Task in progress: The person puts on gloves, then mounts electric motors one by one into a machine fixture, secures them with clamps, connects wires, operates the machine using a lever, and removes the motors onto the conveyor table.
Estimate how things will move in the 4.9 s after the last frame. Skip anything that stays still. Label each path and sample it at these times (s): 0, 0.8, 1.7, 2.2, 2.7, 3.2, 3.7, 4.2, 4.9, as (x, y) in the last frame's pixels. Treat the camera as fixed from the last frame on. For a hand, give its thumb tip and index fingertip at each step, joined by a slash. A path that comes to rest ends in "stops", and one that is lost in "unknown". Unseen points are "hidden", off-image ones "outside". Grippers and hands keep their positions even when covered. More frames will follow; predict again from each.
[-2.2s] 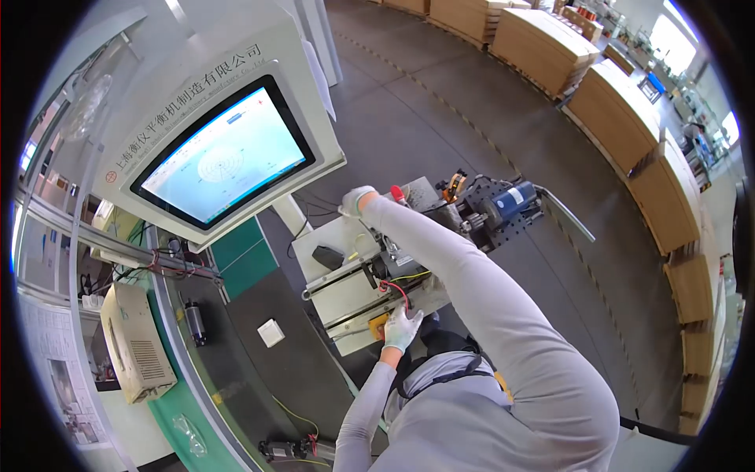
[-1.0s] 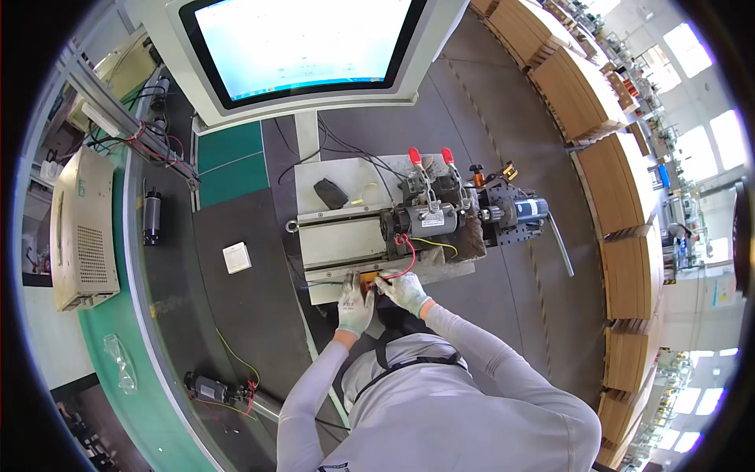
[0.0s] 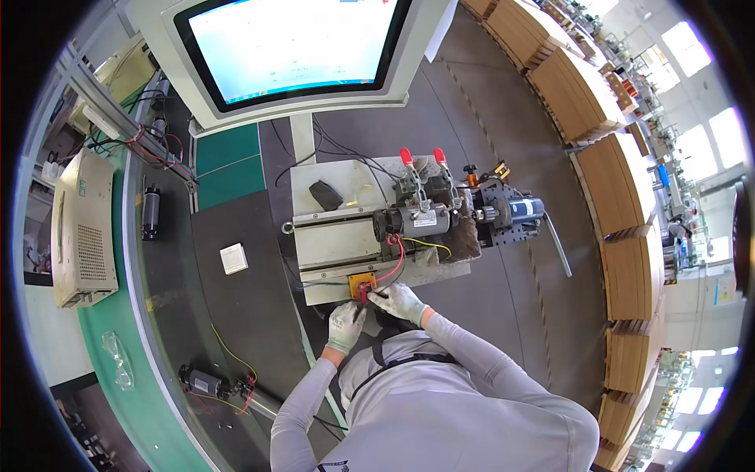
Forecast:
grey electric motor with red and yellow wires: (262, 402) (262, 402) (262, 402) (262, 402) (262, 402) (262, 402) (262, 402) (256, 416) (245, 422)
left hand: (364, 311)/(360, 309) (373, 308)/(367, 309) (398, 312)/(397, 297) (387, 304)/(388, 291) (358, 308)/(357, 302) (254, 271)/(235, 262) (290, 369)/(271, 366) (279, 406)/(262, 417) (264, 418)/(254, 432)
right hand: (370, 296)/(373, 296) (372, 299)/(379, 302) (379, 286)/(380, 284) (376, 288)/(376, 283) (409, 297)/(415, 295) (452, 361)/(453, 365) (442, 318)/(440, 312) (406, 310)/(407, 307) (209, 348)/(204, 332)

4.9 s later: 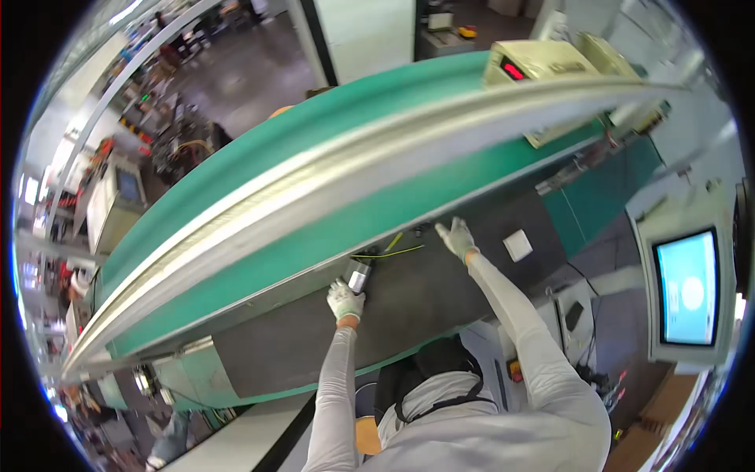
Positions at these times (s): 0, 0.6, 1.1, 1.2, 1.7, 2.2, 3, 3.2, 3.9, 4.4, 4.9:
grey electric motor with red and yellow wires: (357, 274) (341, 316) (341, 319) (341, 321) (343, 321) (343, 321) (343, 321) (343, 321) (340, 328) hidden hidden
grey electric motor with red and yellow wires: (424, 225) (424, 229) (407, 291) (407, 294) (377, 315) (377, 315) (377, 315) (377, 315) (377, 315) hidden hidden
left hand: (363, 294)/(337, 280) (358, 331)/(331, 334) (354, 335)/(334, 334) (349, 339)/(330, 337) (317, 374)/(306, 364) (281, 384)/(269, 377) (233, 305)/(216, 293) (225, 308)/(207, 303) (369, 364)/(358, 345) (482, 300)/(482, 278) (531, 258)/(533, 244)
right hand: (438, 230)/(448, 220) (413, 226)/(419, 216) (408, 304)/(424, 284) (403, 310)/(420, 291) (375, 328)/(392, 307) (430, 381)/(435, 371) (429, 457)/(427, 457) (433, 459)/(429, 460) (472, 444)/(473, 442) (484, 443)/(478, 442) (424, 460)/(415, 459)

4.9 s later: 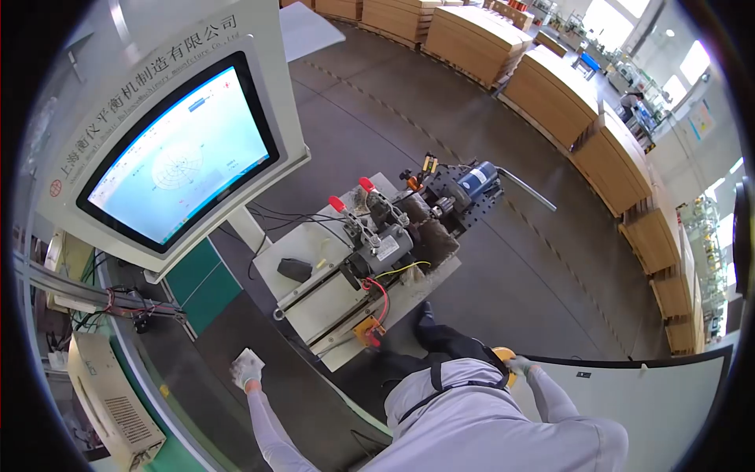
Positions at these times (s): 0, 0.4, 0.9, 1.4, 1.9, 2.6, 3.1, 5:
long silver machine lever: (528, 189) (528, 189) (528, 189) (528, 189) (523, 183) (517, 203) (518, 203) (527, 183)
left hand: (252, 353)/(240, 351) (334, 287)/(324, 272) (337, 273)/(330, 266) (329, 265)/(324, 263) (328, 268)/(324, 264) (320, 271)/(307, 270) (323, 270)/(308, 268) unknown
right hand: (500, 359)/(502, 364) (490, 318)/(490, 323) (482, 303)/(480, 308) (495, 318)/(494, 320) (540, 198)/(547, 191) (527, 230)/(530, 232) (531, 225)/(533, 228) unknown

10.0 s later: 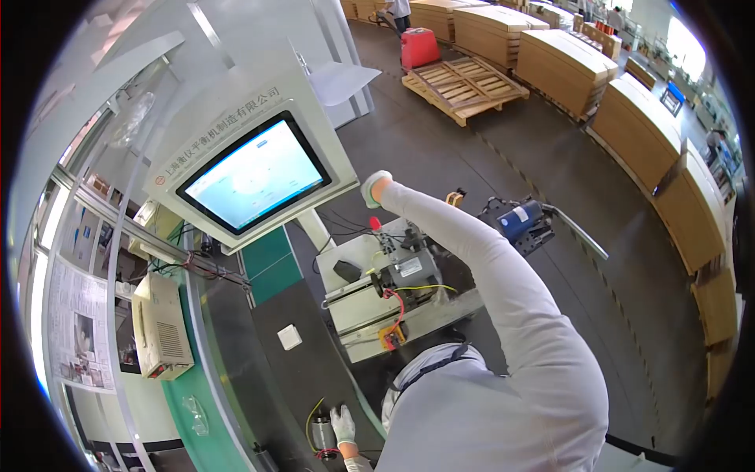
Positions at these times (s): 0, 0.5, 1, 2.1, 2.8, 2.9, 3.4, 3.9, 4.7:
grey electric motor with red and yellow wires: (410, 270) (410, 270) (410, 270) (420, 267) (424, 263) (425, 264) (425, 263) (426, 263) (266, 383)
left hand: (343, 401)/(339, 398) (354, 305)/(346, 291) (372, 274)/(368, 271) (424, 278)/(417, 255) (423, 278)/(417, 262) (422, 278)/(416, 262) (421, 279)/(414, 263) (422, 280)/(414, 266) (271, 384)/(256, 378)
right hand: (371, 208)/(370, 203) (353, 206)/(358, 198) (465, 264)/(467, 258) (444, 257)/(446, 253) (440, 259)/(444, 254) (441, 259)/(445, 253) (441, 259)/(445, 254) (446, 260)/(451, 256) (385, 353)/(392, 351)

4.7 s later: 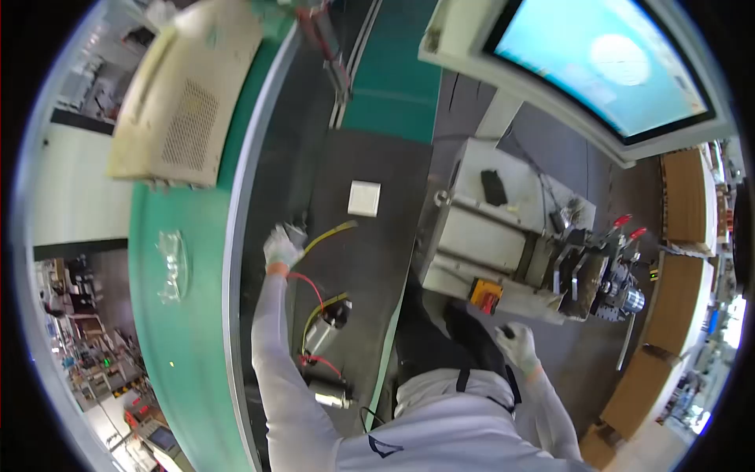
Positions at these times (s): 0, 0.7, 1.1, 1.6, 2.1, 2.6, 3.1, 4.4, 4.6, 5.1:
grey electric motor with red and yellow wires: (324, 329) (327, 335) (332, 338) (331, 338) (334, 341) (522, 302) (578, 274) stops
toggle clamp with red handle: (622, 221) (622, 221) (622, 221) (622, 221) (622, 221) (622, 221) (622, 221) (622, 221) (591, 208) (637, 244)
left hand: (301, 247)/(282, 225) (333, 338)/(319, 324) (339, 342)/(326, 323) (321, 351)/(307, 338) (327, 366)/(308, 349) (482, 308)/(493, 276) (547, 277)/(564, 245) (430, 318)/(431, 307) (443, 319)/(443, 306) (364, 354)/(362, 347)
right hand: (498, 332)/(505, 334) (329, 319)/(335, 313) (335, 320)/(338, 315) (330, 319)/(348, 308) (342, 325)/(359, 313) (560, 313)/(559, 303) (644, 271)/(641, 260) (617, 220)/(615, 208) (583, 189)/(583, 182) (592, 315)/(588, 305)

